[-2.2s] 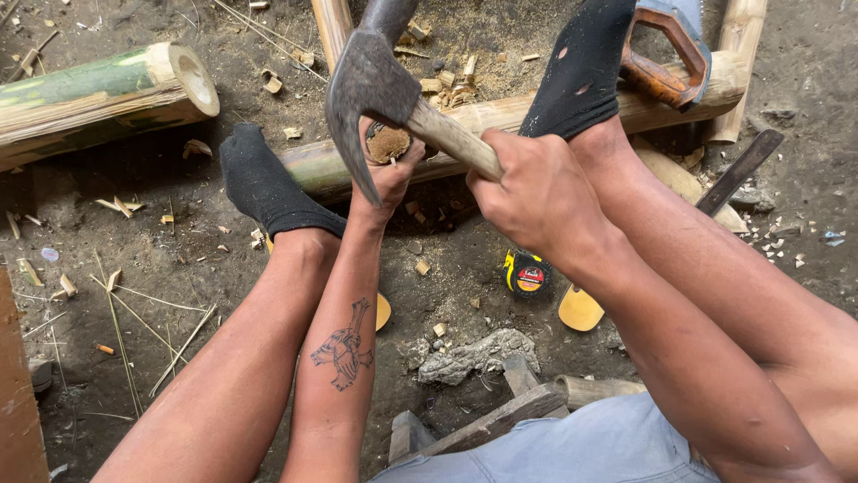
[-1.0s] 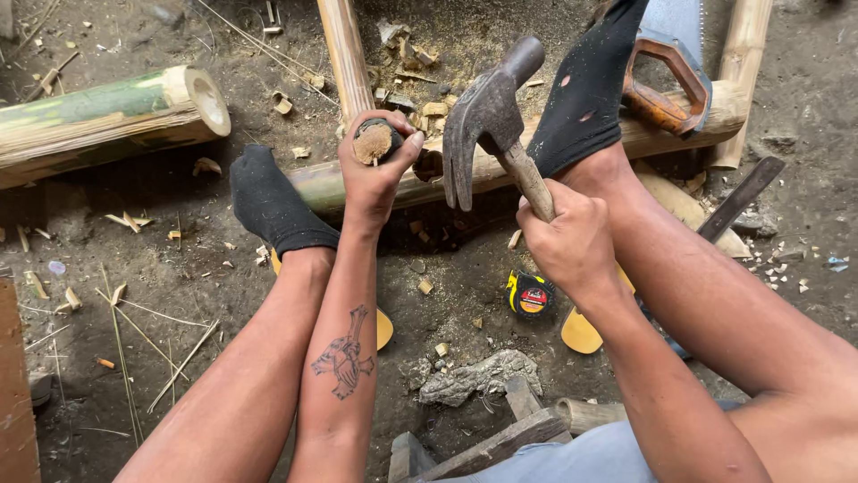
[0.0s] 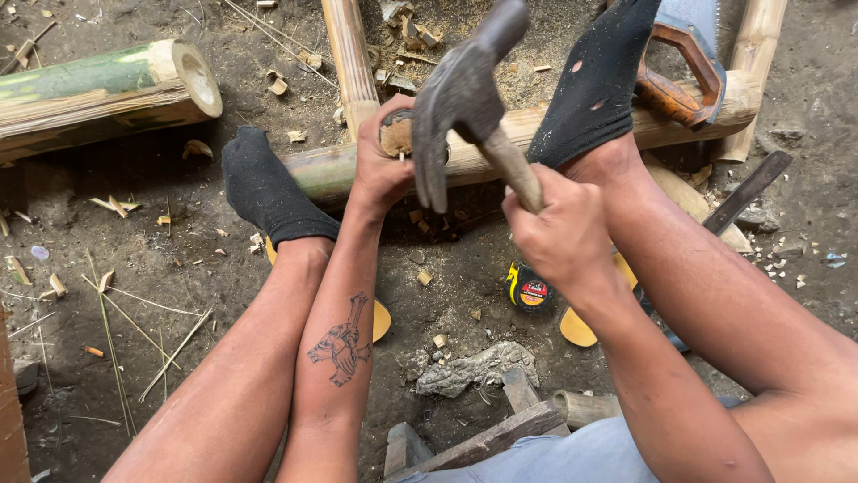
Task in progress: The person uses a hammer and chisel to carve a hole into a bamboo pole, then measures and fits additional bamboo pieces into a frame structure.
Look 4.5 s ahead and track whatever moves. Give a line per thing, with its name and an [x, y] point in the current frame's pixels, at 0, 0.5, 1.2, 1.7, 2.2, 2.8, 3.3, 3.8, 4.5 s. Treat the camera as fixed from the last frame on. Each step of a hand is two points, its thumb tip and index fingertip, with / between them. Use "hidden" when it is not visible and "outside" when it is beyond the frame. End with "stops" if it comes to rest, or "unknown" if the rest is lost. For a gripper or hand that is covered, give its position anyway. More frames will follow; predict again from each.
claw hammer with wooden handle: [495, 145] [449, 141] [526, 150] [518, 165] [517, 168] [529, 167] [485, 145] [484, 148] [481, 90]
chisel with black-wrapped wooden handle: [398, 137] [394, 128] [389, 115] [445, 129] [443, 133] [444, 143] [395, 121] [346, 98] [373, 100]
left hand: [433, 154]/[427, 115] [450, 155]/[444, 125] [417, 116]/[366, 66] [475, 137]/[465, 99] [474, 141]/[462, 104] [472, 143]/[456, 111] [455, 136]/[446, 112] [374, 80]/[345, 69] [395, 112]/[388, 87]
right hand: [514, 193]/[514, 198] [492, 183]/[501, 183] [511, 148]/[516, 156] [490, 202]/[503, 222] [488, 199]/[496, 218] [500, 186]/[506, 203] [487, 181]/[496, 191] [482, 178]/[488, 187] [484, 139]/[487, 156]

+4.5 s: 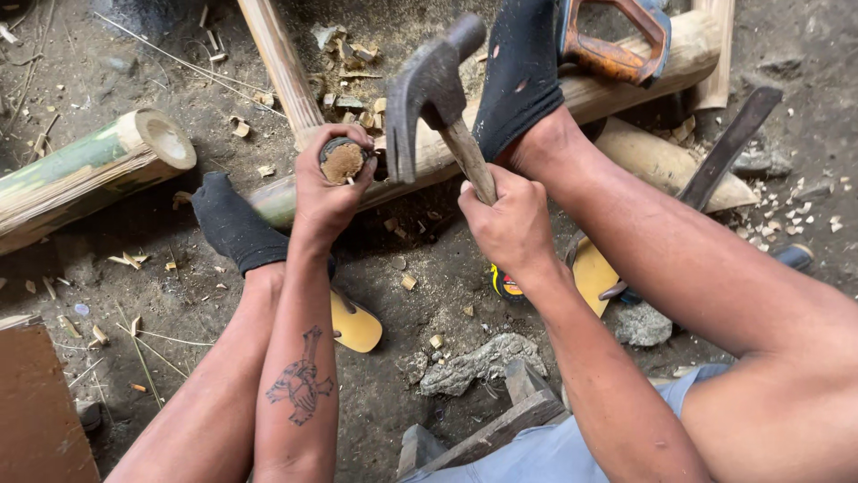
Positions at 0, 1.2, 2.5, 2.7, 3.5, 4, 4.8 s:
claw hammer with wooden handle: [453, 131] [421, 161] [412, 180] [399, 207] [426, 164] [414, 150] [408, 131]
chisel with black-wrapped wooden handle: [346, 161] [281, 148] hidden hidden [226, 62] [309, 92] [323, 92]
left hand: [372, 166]/[358, 145] [327, 149]/[300, 139] [387, 164]/[373, 139] [364, 155]/[359, 141] [251, 39]/[235, 24] [333, 73]/[320, 64] [347, 84]/[337, 77]
right hand: [467, 182]/[475, 197] [438, 211]/[444, 213] [437, 215]/[444, 220] [433, 225]/[443, 223] [426, 220]/[432, 220] [412, 200]/[421, 202] [401, 175]/[416, 191]

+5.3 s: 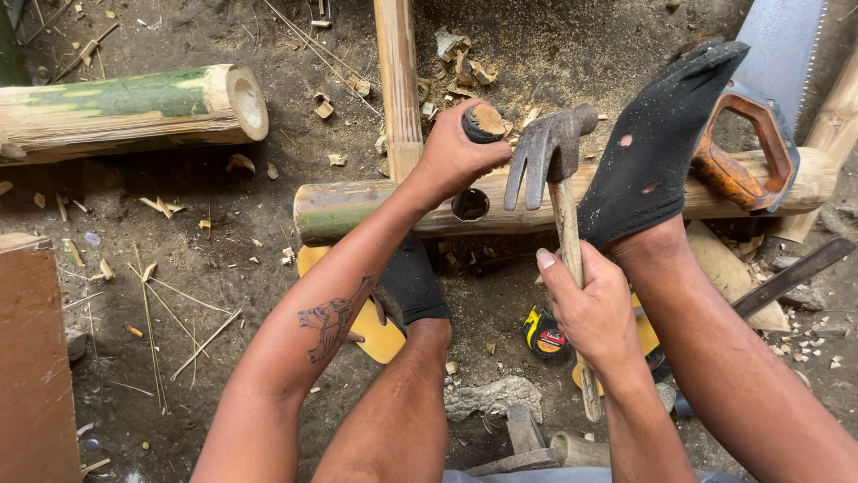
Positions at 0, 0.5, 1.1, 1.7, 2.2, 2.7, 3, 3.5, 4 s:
claw hammer with wooden handle: [564, 217] [538, 196] [537, 161] [655, 133] [582, 154] [568, 207] [575, 216] [567, 205] [502, 184]
chisel with black-wrapped wooden handle: [479, 142] [474, 139] [474, 146] [473, 153] [477, 154] [500, 149] [464, 153] [456, 155] hidden
left hand: [510, 148]/[499, 133] [520, 167]/[501, 148] [502, 171]/[492, 151] [497, 170]/[486, 149] [499, 178]/[488, 150] [541, 175]/[520, 130] [501, 154]/[483, 142] [487, 159]/[470, 148] [491, 177]/[480, 145]
right hand: [543, 256]/[548, 275] [536, 240]/[553, 260] [560, 228]/[567, 232] [601, 190]/[606, 214] [555, 218]/[562, 210] [548, 259]/[559, 274] [557, 267]/[566, 280] [551, 258]/[560, 271] [529, 235]/[541, 234]

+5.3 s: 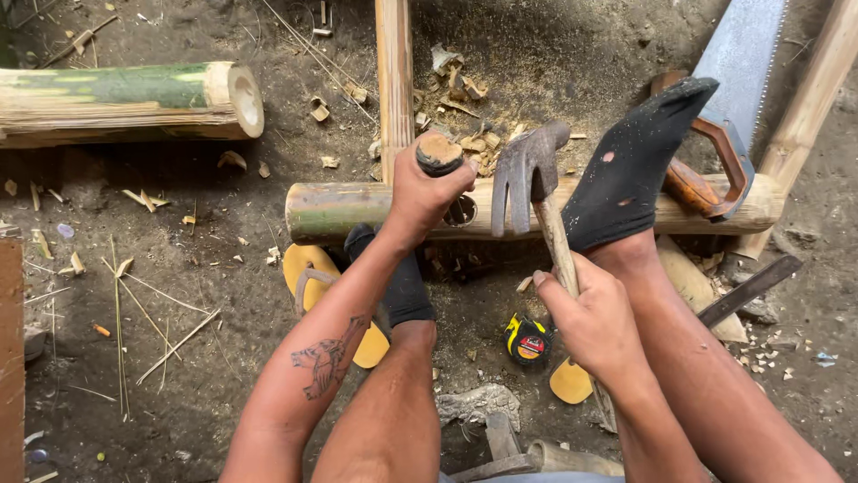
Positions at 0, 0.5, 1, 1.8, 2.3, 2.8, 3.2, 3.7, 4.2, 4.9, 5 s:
claw hammer with wooden handle: [551, 224] [551, 208] [511, 186] [522, 168] [547, 247] [563, 234] [567, 232] [567, 212] [548, 175] [529, 154] [561, 143]
chisel with black-wrapped wooden handle: [442, 164] [429, 167] [426, 171] [437, 190] [436, 147] [465, 153] [462, 137] [464, 136] [470, 159] [489, 159] [466, 165]
left hand: [471, 163]/[458, 161] [458, 159]/[448, 160] [467, 168]/[458, 161] [473, 190]/[466, 181] [471, 133]/[450, 126] [496, 139]/[479, 130] [498, 122]/[484, 115] [495, 129]/[487, 120] [511, 165]/[501, 133] [510, 166]/[501, 140] [509, 176]/[499, 141]
right hand: [543, 275]/[549, 287] [543, 265]/[551, 275] [534, 247]/[542, 245] [537, 248]/[547, 243] [534, 292]/[544, 305] [543, 274]/[554, 290] [545, 273]/[558, 290] [548, 258]/[560, 277] [553, 235]/[567, 244] [563, 232]/[575, 228] [570, 230]/[578, 225]

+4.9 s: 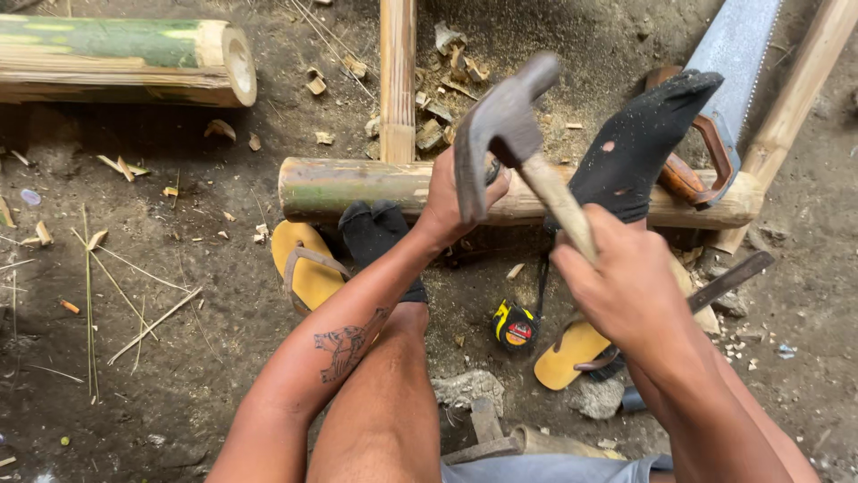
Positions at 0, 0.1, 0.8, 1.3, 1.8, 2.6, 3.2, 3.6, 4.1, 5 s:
claw hammer with wooden handle: [536, 172] [570, 163] [514, 227] [558, 232] [537, 195] [543, 191] [530, 214] [562, 220] [570, 217] [544, 170]
chisel with black-wrapped wooden handle: [491, 172] [467, 177] [477, 163] [484, 153] [482, 158] [479, 167] [463, 189] [478, 137] [500, 147] [484, 158]
left hand: [513, 181]/[503, 153] [511, 190]/[501, 154] [502, 203]/[489, 165] [512, 167]/[510, 154] [524, 191]/[522, 158] [512, 193]/[515, 165] [497, 189]/[491, 153] [518, 147]/[507, 113] [527, 168]/[526, 148] [521, 185]/[516, 169]
right hand: [568, 251]/[579, 247] [577, 250]/[583, 245] [543, 270]/[559, 267] [555, 282]/[562, 288] [547, 247]/[560, 250] [550, 242]/[562, 246] [541, 264]/[549, 268] [550, 267]/[556, 279] [556, 266]/[563, 280] [560, 228]/[572, 238]

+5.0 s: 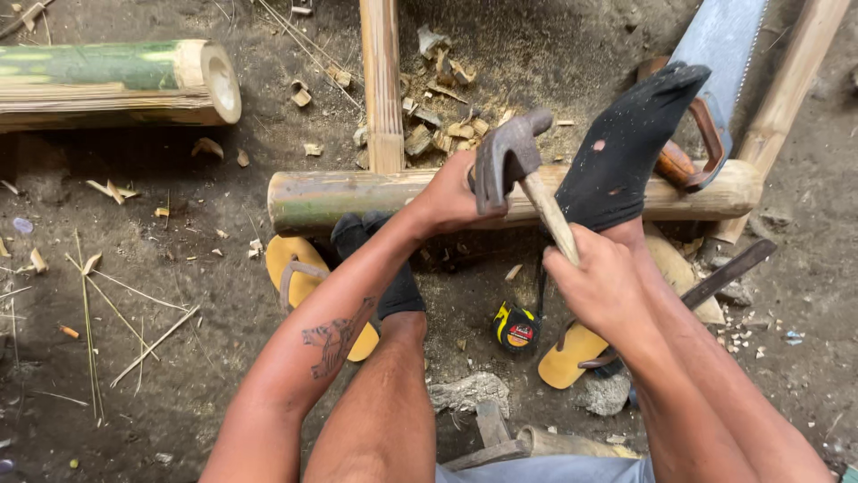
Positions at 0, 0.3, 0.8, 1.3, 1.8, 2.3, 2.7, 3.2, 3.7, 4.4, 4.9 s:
claw hammer with wooden handle: [535, 189] [517, 204] [519, 215] [522, 225] [559, 227] [551, 215] [555, 178] [534, 180] [521, 167] [499, 172] [528, 193]
chisel with black-wrapped wooden handle: [475, 177] [468, 183] [457, 193] [446, 204] [417, 106] [433, 148] [432, 150] [420, 168] [414, 159] [418, 168] [418, 157]
left hand: [514, 203]/[508, 186] [511, 210]/[513, 176] [513, 210]/[507, 179] [482, 209]/[471, 195] [439, 90]/[420, 67] [465, 147]/[451, 146] [466, 153]/[451, 148] [456, 166]/[435, 154] [453, 161]/[431, 152] [464, 189]/[454, 159] [448, 150]/[435, 150]
right hand: [554, 248]/[567, 257] [533, 250]/[544, 258] [534, 265]/[540, 269] [530, 279]/[539, 284] [539, 275]/[548, 287] [539, 270]/[547, 280] [553, 246]/[568, 258] [548, 245]/[569, 243] [548, 243]/[558, 241] [522, 241]/[531, 235] [547, 258]/[558, 260]

